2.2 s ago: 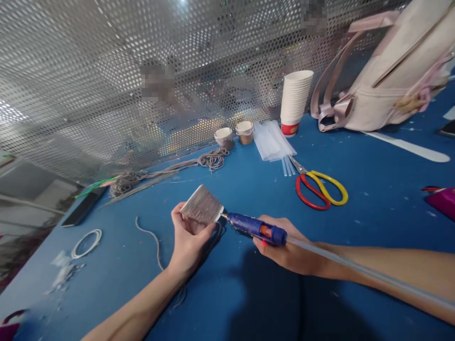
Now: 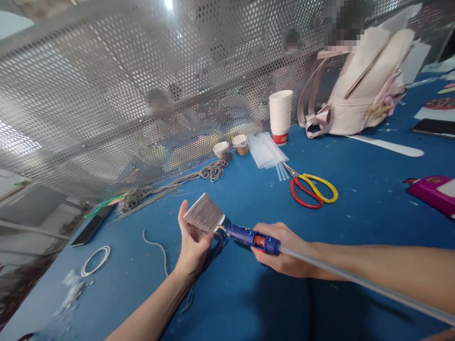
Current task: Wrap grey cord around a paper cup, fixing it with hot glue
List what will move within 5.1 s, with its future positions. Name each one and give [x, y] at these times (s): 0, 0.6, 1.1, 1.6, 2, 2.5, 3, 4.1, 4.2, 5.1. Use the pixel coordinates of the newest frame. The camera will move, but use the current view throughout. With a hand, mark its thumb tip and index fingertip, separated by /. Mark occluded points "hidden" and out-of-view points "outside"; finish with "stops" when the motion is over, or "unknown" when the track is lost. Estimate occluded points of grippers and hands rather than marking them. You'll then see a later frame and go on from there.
cord-wrapped paper cup: [204, 214] [203, 216] [202, 215] [197, 217] [189, 222] [194, 235] [200, 243] [204, 247] stops
blue hot glue gun: [252, 239] [256, 228] [255, 228] [255, 224] [248, 216] [257, 223] stops
length of grey cord: [165, 256] [166, 256] [166, 257] [203, 271] [201, 273] [216, 264] [227, 301] [226, 280] stops
left hand: [214, 230]/[186, 201] [212, 233]/[186, 201] [209, 235]/[187, 201] [201, 237]/[186, 201] [197, 240]/[171, 207] [205, 257]/[175, 222] [214, 269]/[182, 232] [214, 270]/[189, 232] [214, 271]/[189, 231] [209, 273]/[190, 227]
right hand: [255, 249]/[260, 248] [257, 243]/[263, 244] [255, 244]/[261, 245] [253, 238]/[268, 245] [246, 221]/[251, 221] [280, 257]/[290, 265] [222, 277]/[226, 269] [225, 265]/[231, 264] stops

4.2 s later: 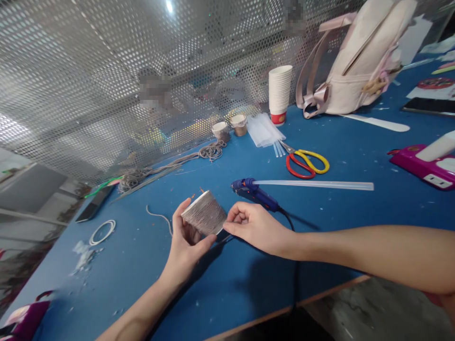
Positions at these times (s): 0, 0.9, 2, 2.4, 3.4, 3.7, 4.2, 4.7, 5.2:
length of grey cord: [225, 240] [224, 239] [222, 234] [171, 226] [169, 224] [169, 223] [168, 223] [168, 222] [223, 231]
left hand: [214, 233]/[190, 202] [210, 233]/[191, 198] [209, 236]/[192, 198] [212, 231]/[197, 200] [212, 229]/[203, 209] [211, 229]/[196, 210] [211, 231]/[196, 203] stops

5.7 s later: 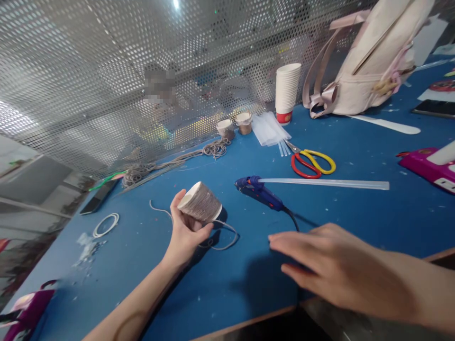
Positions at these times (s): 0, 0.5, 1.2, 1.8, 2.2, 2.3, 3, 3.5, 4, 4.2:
blue hot glue gun: [257, 190] [252, 185] [251, 217] [249, 223] [248, 225] [246, 231] [251, 220] [252, 220] [253, 215] [251, 224]
length of grey cord: [233, 242] [225, 238] stops
left hand: [214, 223]/[186, 193] [213, 222]/[186, 193] [210, 218]/[181, 193] [211, 218]/[182, 195] [211, 219]/[182, 195] [211, 219]/[182, 194] [209, 220]/[178, 189] stops
right hand: [286, 258]/[277, 255] [252, 195]/[253, 193] [250, 227]/[256, 229] [249, 233]/[253, 234] [250, 235]/[251, 234] [250, 240]/[250, 236] [250, 231]/[258, 234] [249, 231]/[261, 232] [250, 228]/[261, 230] [248, 237]/[259, 237]

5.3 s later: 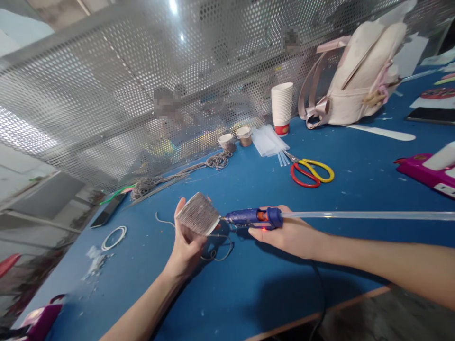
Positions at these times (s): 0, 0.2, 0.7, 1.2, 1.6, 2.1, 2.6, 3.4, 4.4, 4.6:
cord-wrapped paper cup: [198, 215] [198, 215] [203, 211] [208, 204] [211, 199] [207, 201] [212, 206] stops
blue hot glue gun: [255, 218] [255, 219] [248, 181] [253, 184] [247, 191] stops
length of grey cord: [230, 252] [230, 252] [230, 250] [232, 247] [232, 242] [223, 231] [228, 230] [226, 220] stops
left hand: [208, 233]/[184, 198] [207, 234]/[185, 199] [213, 225]/[189, 197] [221, 218]/[195, 191] [224, 216]/[200, 186] [217, 216]/[197, 188] [222, 222]/[202, 192] [220, 224]/[199, 192] [221, 226]/[204, 196] [219, 227]/[203, 197]
right hand: [251, 234]/[260, 242] [252, 233]/[264, 241] [244, 190]/[254, 194] [254, 193]/[260, 188] [234, 210]/[239, 201] [220, 217]/[228, 214] [225, 218]/[231, 219] stops

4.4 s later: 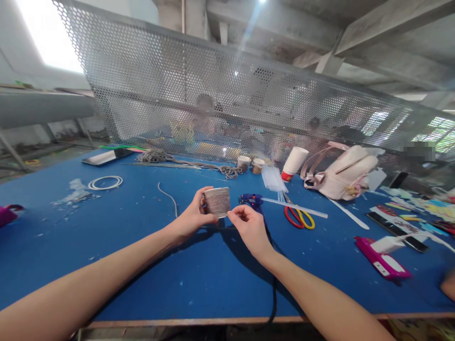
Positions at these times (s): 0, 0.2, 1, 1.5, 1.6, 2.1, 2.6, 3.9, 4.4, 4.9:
cord-wrapped paper cup: [218, 202] [218, 202] [220, 201] [218, 201] [218, 201] [219, 201] [221, 203] [219, 200] [209, 186] [209, 191]
length of grey cord: [224, 218] [224, 218] [222, 226] [223, 220] [222, 220] [224, 219] [222, 221] [227, 221] [216, 224] [216, 226]
left hand: [220, 220]/[213, 190] [219, 219]/[214, 190] [218, 219]/[213, 184] [221, 219]/[211, 184] [220, 218]/[210, 182] [221, 219]/[211, 185] [221, 220]/[212, 185] [218, 212]/[213, 189] [204, 199]/[200, 172] [212, 208]/[199, 174]
right hand: [229, 212]/[231, 218] [228, 212]/[231, 218] [224, 215]/[230, 207] [226, 217]/[231, 214] [226, 218]/[230, 216] [229, 216]/[229, 224] [227, 217]/[231, 224] [234, 211]/[232, 216] [230, 216]/[235, 227] [224, 223]/[228, 236]

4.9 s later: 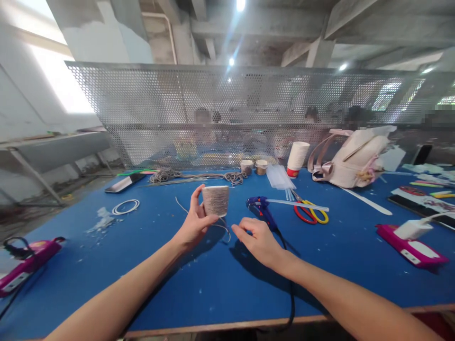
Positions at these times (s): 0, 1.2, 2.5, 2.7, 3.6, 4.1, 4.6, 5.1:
blue hot glue gun: [261, 209] [255, 220] [254, 223] [252, 226] [256, 223] [256, 220] stops
left hand: [221, 217]/[205, 186] [218, 216]/[199, 189] [217, 216]/[201, 189] [216, 217]/[202, 189] [215, 216]/[206, 189] [214, 216]/[205, 190] [213, 216]/[210, 193] [213, 216]/[211, 195]
right hand: [235, 229]/[240, 241] [249, 231]/[251, 241] [247, 235]/[252, 241] [247, 236]/[252, 242] [249, 234]/[252, 243] stops

